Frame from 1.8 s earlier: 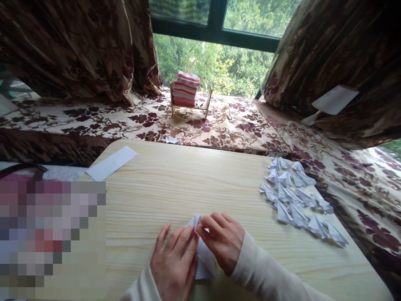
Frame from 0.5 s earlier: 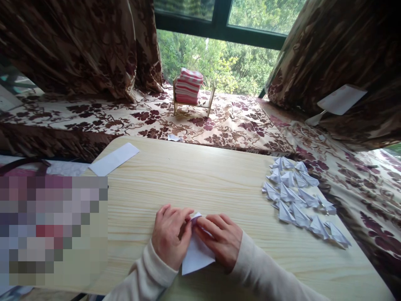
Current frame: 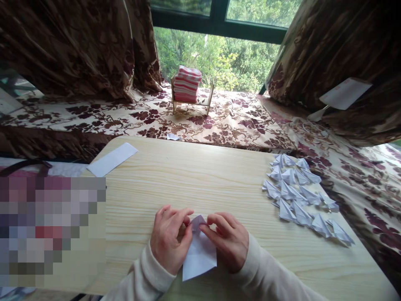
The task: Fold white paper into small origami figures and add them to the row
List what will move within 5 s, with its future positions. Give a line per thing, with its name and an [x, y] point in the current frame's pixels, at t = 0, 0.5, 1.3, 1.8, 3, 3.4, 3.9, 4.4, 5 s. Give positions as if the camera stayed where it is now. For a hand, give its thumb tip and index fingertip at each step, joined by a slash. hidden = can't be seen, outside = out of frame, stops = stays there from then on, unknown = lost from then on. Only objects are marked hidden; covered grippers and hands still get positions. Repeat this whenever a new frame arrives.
white origami paper being folded: [199, 249] [203, 251] [205, 252] [193, 240] [191, 238] [193, 239] [192, 239] [193, 236] [194, 235]
left hand: [187, 223]/[195, 213] [195, 257]/[206, 244] [201, 256]/[206, 232] [192, 253]/[195, 228] [195, 255]/[194, 229] [193, 254]/[195, 230] [196, 255]/[196, 228] [198, 256]/[198, 230] [200, 256]/[198, 234]
right hand: [208, 230]/[200, 226] [208, 239]/[198, 229] [209, 240]/[197, 227] [202, 230]/[197, 226] [200, 223]/[189, 219] [199, 226]/[194, 222] [197, 226]/[194, 226] [200, 221]/[195, 220] [200, 218]/[202, 225]

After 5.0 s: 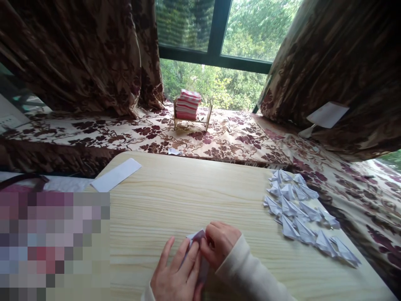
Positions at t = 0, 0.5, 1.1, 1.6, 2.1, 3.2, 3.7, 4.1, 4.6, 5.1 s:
white origami paper being folded: [200, 256] [205, 259] [207, 260] [208, 260] [206, 259] [205, 257] [206, 259] [206, 260] [207, 263] [209, 263]
left hand: [207, 279]/[204, 254] [210, 282]/[207, 254] [214, 282]/[211, 252] [214, 280]/[212, 250] [214, 281]/[211, 252] [214, 281]/[211, 253] [214, 282]/[211, 251] [213, 279]/[210, 250] [215, 281]/[212, 247] [216, 282]/[213, 250]
right hand: [206, 237]/[208, 244] [213, 240]/[216, 249] [216, 241]/[221, 253] [215, 242]/[222, 257] [209, 235]/[210, 237] [208, 241]/[201, 244] [212, 244]/[202, 243] [212, 246]/[203, 239] [211, 249]/[206, 242] [220, 253]/[212, 251]

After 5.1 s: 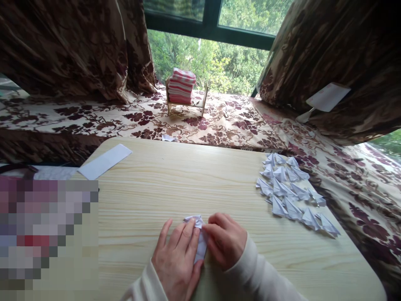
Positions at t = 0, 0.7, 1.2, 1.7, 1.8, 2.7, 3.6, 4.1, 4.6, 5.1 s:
white origami paper being folded: [199, 241] [199, 242] [199, 243] [197, 247] [195, 246] [198, 249] [201, 249] [199, 256] [199, 249] [190, 242]
left hand: [205, 257]/[203, 229] [204, 257]/[202, 233] [202, 257]/[203, 231] [196, 249]/[203, 235] [184, 236]/[196, 226] [186, 228]/[192, 227] [195, 239]/[203, 231] [197, 231]/[198, 228] unknown
right hand: [209, 232]/[202, 230] [210, 233]/[210, 242] [207, 236]/[201, 230] [205, 234]/[198, 226] [204, 232]/[199, 226] [205, 230]/[197, 224] [208, 218]/[201, 209] [207, 236]/[208, 230] [200, 239]/[200, 243] [189, 227]/[188, 238]

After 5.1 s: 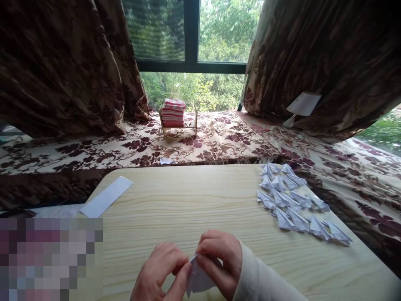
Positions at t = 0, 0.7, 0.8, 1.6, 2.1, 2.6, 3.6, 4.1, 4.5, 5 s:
white origami paper being folded: [200, 277] [190, 229] [188, 233] [180, 225] [185, 228] [185, 232] [183, 233] [185, 232] [186, 234] [189, 231]
left hand: [189, 264]/[189, 279] [181, 248]/[183, 258] [185, 252]/[185, 260] [178, 250]/[180, 248] [185, 259]/[188, 249] [186, 257]/[190, 263] [185, 255]/[188, 271] unknown
right hand: [197, 260]/[198, 273] [192, 243]/[194, 258] [193, 240]/[195, 259] [201, 251]/[196, 248] [202, 250]/[194, 241] [203, 253]/[189, 250] [194, 257]/[184, 258] [198, 256]/[197, 258] [198, 246]/[201, 262] [200, 238]/[206, 257]

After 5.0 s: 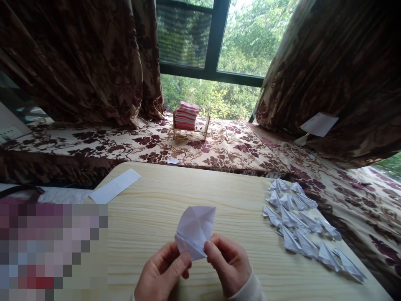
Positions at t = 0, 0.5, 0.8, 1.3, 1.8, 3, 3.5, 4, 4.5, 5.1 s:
white origami paper being folded: [195, 232] [196, 232] [195, 235] [193, 238] [196, 240] [198, 238] [208, 230] [203, 229] stops
left hand: [188, 253]/[187, 249] [187, 258]/[190, 242] [190, 263]/[187, 242] [190, 265]/[189, 255] [190, 257]/[184, 264] [193, 255]/[191, 259] [189, 257]/[178, 235] [195, 245]/[190, 244] [200, 254]/[197, 251] [194, 240]/[191, 233]
right hand: [206, 241]/[209, 262] [206, 246]/[208, 265] [206, 249]/[206, 267] [207, 251]/[206, 268] [209, 252]/[207, 269] [201, 258]/[199, 268] [212, 247]/[208, 258] [208, 245]/[204, 254] [209, 245]/[205, 253] [206, 247]/[201, 253]

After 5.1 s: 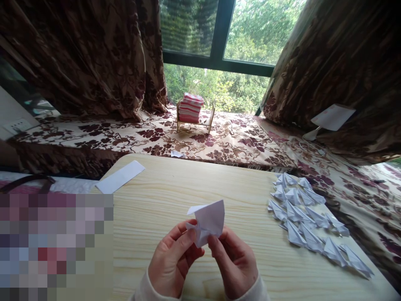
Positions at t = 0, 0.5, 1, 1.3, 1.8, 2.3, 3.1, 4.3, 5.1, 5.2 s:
left hand: [197, 230]/[194, 223] [200, 235]/[198, 231] [206, 246]/[206, 239] [198, 239]/[197, 242] [200, 240]/[203, 247] [207, 244]/[206, 252] [206, 248]/[212, 245] [206, 243]/[205, 254] [191, 230]/[191, 253] [193, 230]/[193, 251]
right hand: [210, 237]/[204, 242] [208, 237]/[202, 236] [205, 235]/[202, 230] [213, 238]/[208, 239] [216, 233]/[217, 248] [214, 234]/[215, 253] [201, 230]/[202, 223] [203, 236]/[199, 239] [205, 233]/[198, 242] [205, 230]/[201, 240]

